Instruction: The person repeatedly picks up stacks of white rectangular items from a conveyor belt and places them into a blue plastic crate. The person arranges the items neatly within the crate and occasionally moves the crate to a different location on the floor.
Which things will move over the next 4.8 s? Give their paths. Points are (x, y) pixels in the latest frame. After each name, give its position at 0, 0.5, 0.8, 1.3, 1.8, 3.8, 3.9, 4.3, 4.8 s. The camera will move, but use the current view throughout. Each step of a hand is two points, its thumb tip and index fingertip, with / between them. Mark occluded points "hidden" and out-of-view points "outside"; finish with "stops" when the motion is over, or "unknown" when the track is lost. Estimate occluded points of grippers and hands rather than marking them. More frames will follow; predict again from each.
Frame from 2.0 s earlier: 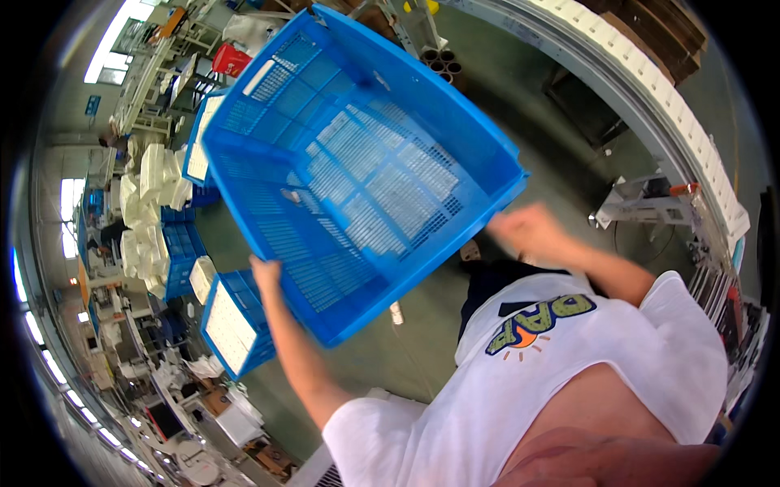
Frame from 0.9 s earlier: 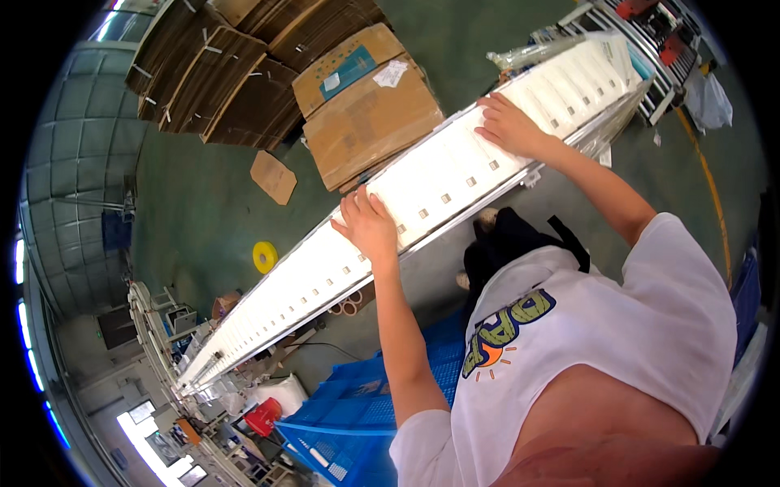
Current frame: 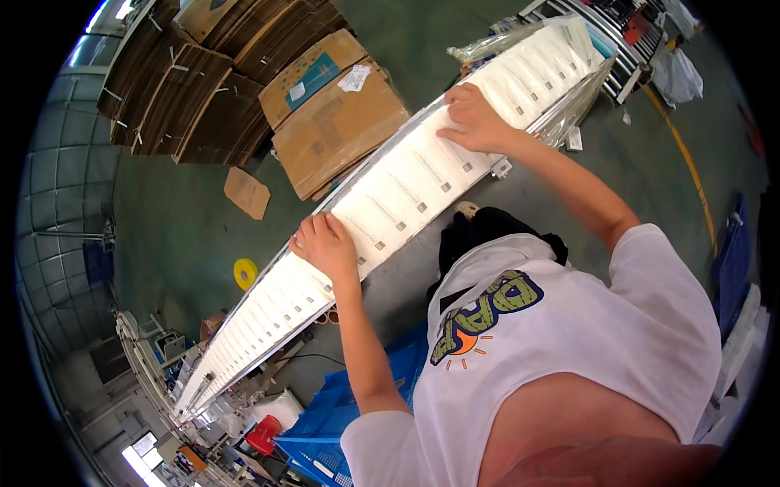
row of white tissue packs: (420, 183) (401, 190) (400, 189) (403, 196) (421, 179) outside outside (455, 405) (466, 400)
left hand: (330, 213)/(325, 213) (329, 224)/(306, 221) (340, 235)/(317, 233) (349, 243)/(320, 239) (341, 243)/(314, 237) outside outside (464, 418)/(462, 418) (477, 394)/(478, 395)
right hand: (440, 135)/(456, 126) (449, 126)/(474, 111) (469, 134)/(484, 108) (492, 133)/(495, 101) (513, 101)/(513, 87) outside/(362, 482) outside/(366, 480) (423, 389)/(417, 374) (431, 392)/(430, 389)

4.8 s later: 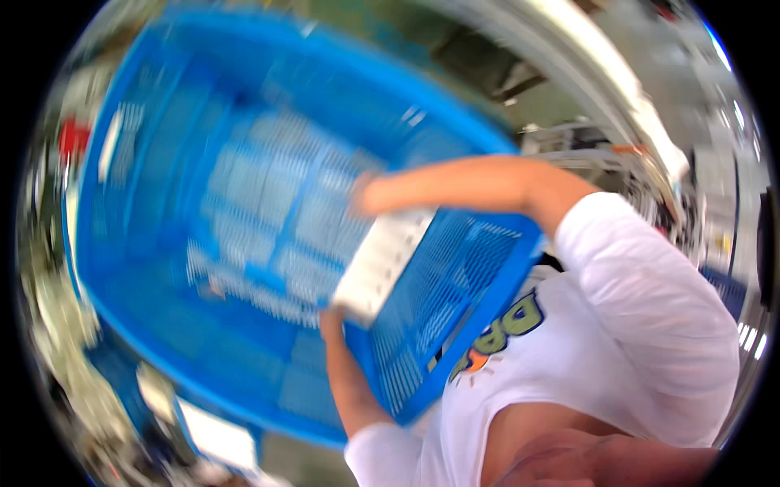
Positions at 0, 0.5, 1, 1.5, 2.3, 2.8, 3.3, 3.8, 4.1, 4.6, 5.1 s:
single white tissue pack: hidden (608, 88) (612, 89) (613, 88) (275, 311) (298, 271) (298, 310) (353, 328) stops
left hand: (338, 303)/(329, 309) (278, 267)/(269, 255) (568, 73)/(572, 61) (604, 98)/(612, 81) (271, 317)/(258, 301) (278, 280)/(287, 259) (295, 297)/(267, 308) (348, 331)/(334, 329) (324, 315)/(311, 309) (485, 2)/outside (556, 26)/(553, 15)
right hand: (355, 216)/(360, 212) (611, 80)/(616, 84) (611, 79)/(611, 78) (618, 81)/(617, 85) (470, 181)/(480, 143) (297, 282)/(301, 256) (352, 324)/(351, 318) (379, 326)/(380, 326) (321, 296)/(317, 299) (631, 95)/(631, 96) (622, 88)/(624, 93)

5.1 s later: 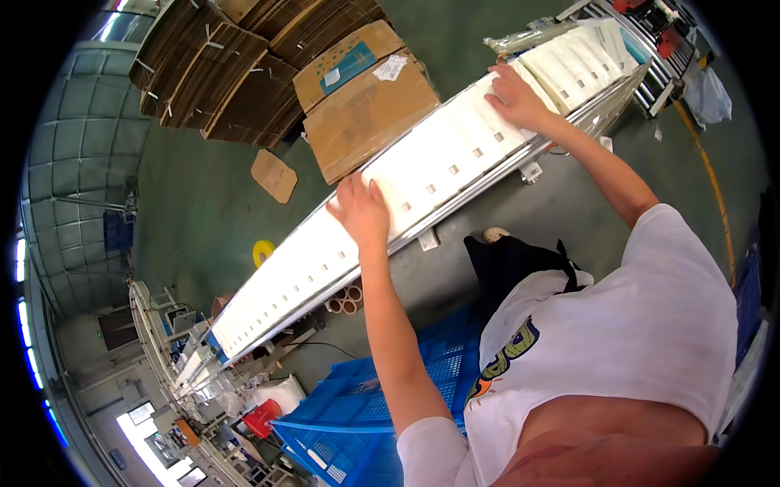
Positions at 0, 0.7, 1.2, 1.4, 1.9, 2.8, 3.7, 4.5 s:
row of white tissue packs: (439, 152) (439, 152) (437, 160) (400, 190) (400, 191) (417, 168) (392, 463) (452, 388)
left hand: (371, 186)/(356, 176) (338, 212)/(330, 201) (354, 193)/(343, 185) (317, 232)/(307, 225) (334, 265)/(316, 264) (335, 227)/(312, 224) (426, 467)/(423, 459) (471, 408)/(469, 419)
right hand: (489, 95)/(498, 94) (520, 105)/(523, 100) (513, 93)/(514, 70) (475, 133)/(475, 110) (484, 135)/(502, 133) (492, 107)/(500, 84) (369, 470)/(348, 460) (438, 371)/(435, 365)

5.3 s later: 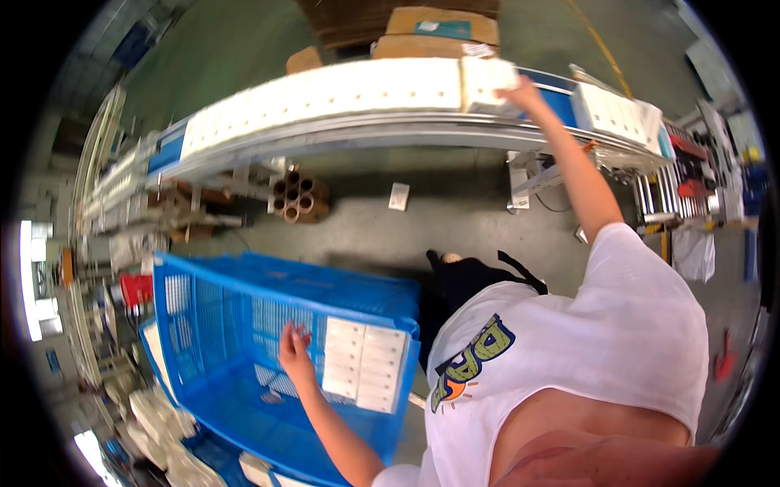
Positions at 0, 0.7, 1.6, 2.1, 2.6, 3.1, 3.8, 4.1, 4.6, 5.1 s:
single white tissue pack: (487, 85) (277, 398) (338, 389) stops
row of white tissue packs: hidden hidden hidden hidden hidden (516, 101) (513, 109) (468, 97) (461, 106) (490, 99)
left hand: (295, 333)/(291, 322) (275, 397)/(267, 397) (333, 394)/(325, 397) (354, 380)/(356, 381) (297, 344)/(301, 347) (433, 124)/(427, 104) (448, 108)/(437, 89) (383, 105)/(370, 91) (354, 88)/(348, 101) (405, 81)/(390, 85)
right hand: (495, 92)/(505, 81) (285, 387)/(282, 387) (361, 388)/(365, 386) (360, 380)/(362, 378) (286, 285)/(290, 278) (590, 121)/(593, 121) (587, 105)/(590, 104) (551, 93)/(557, 89) (554, 99)/(558, 111) (564, 98)/(574, 100)

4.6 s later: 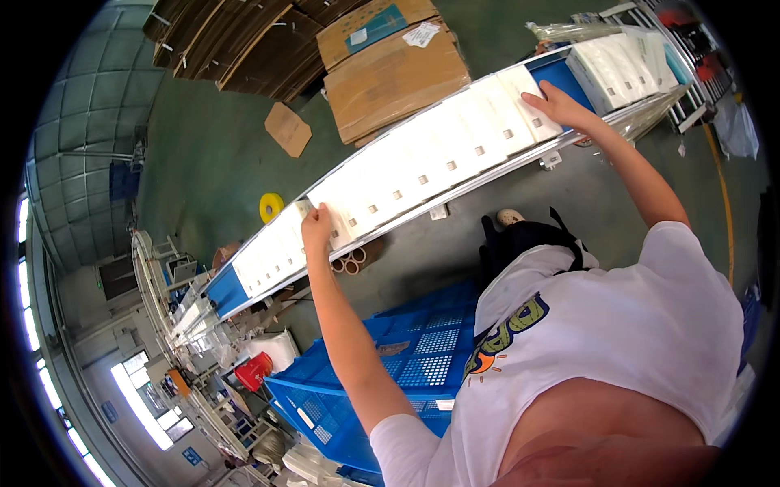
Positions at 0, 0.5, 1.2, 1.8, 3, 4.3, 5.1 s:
row of white tissue packs: (429, 155) (451, 140) (320, 426) (393, 378) (386, 419) stops
row of white tissue packs: (271, 252) (271, 252) (271, 252) (271, 252) (271, 252) (504, 111) (515, 105)
left hand: (324, 205)/(328, 213) (358, 184)/(350, 184) (336, 452)/(328, 440) (413, 402)/(414, 399) (341, 409)/(331, 405) (415, 180)/(398, 160) (422, 147)/(400, 139)
right hand: (520, 97)/(533, 94) (531, 91)/(543, 73) (291, 471)/(259, 452) (368, 366)/(357, 348) (338, 420)/(337, 413) (591, 68)/(599, 63) (598, 63)/(603, 61)

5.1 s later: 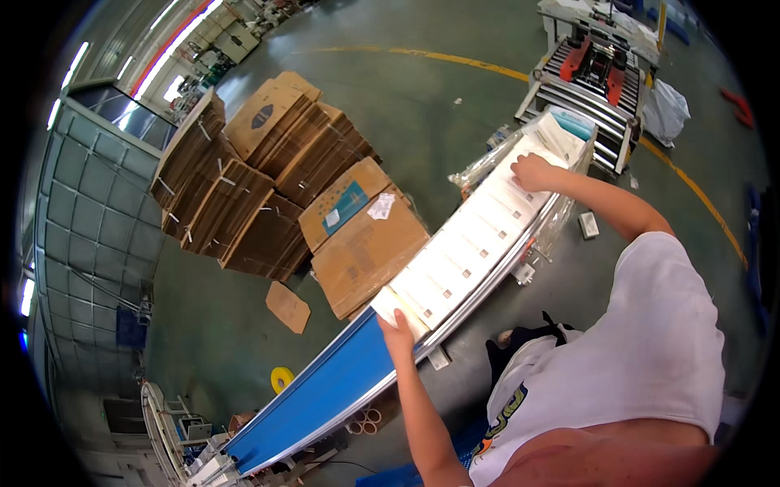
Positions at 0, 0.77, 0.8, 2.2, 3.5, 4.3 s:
row of white tissue packs: (463, 250) (441, 275) (431, 288) (316, 439) outside outside
left hand: (398, 310)/(381, 307) (385, 321)/(362, 329) (375, 334)/(353, 343) outside outside outside
right hand: (516, 178)/(520, 172) (502, 178)/(502, 171) (492, 191)/(492, 184) (336, 343)/(329, 307) (406, 480)/(400, 473) outside

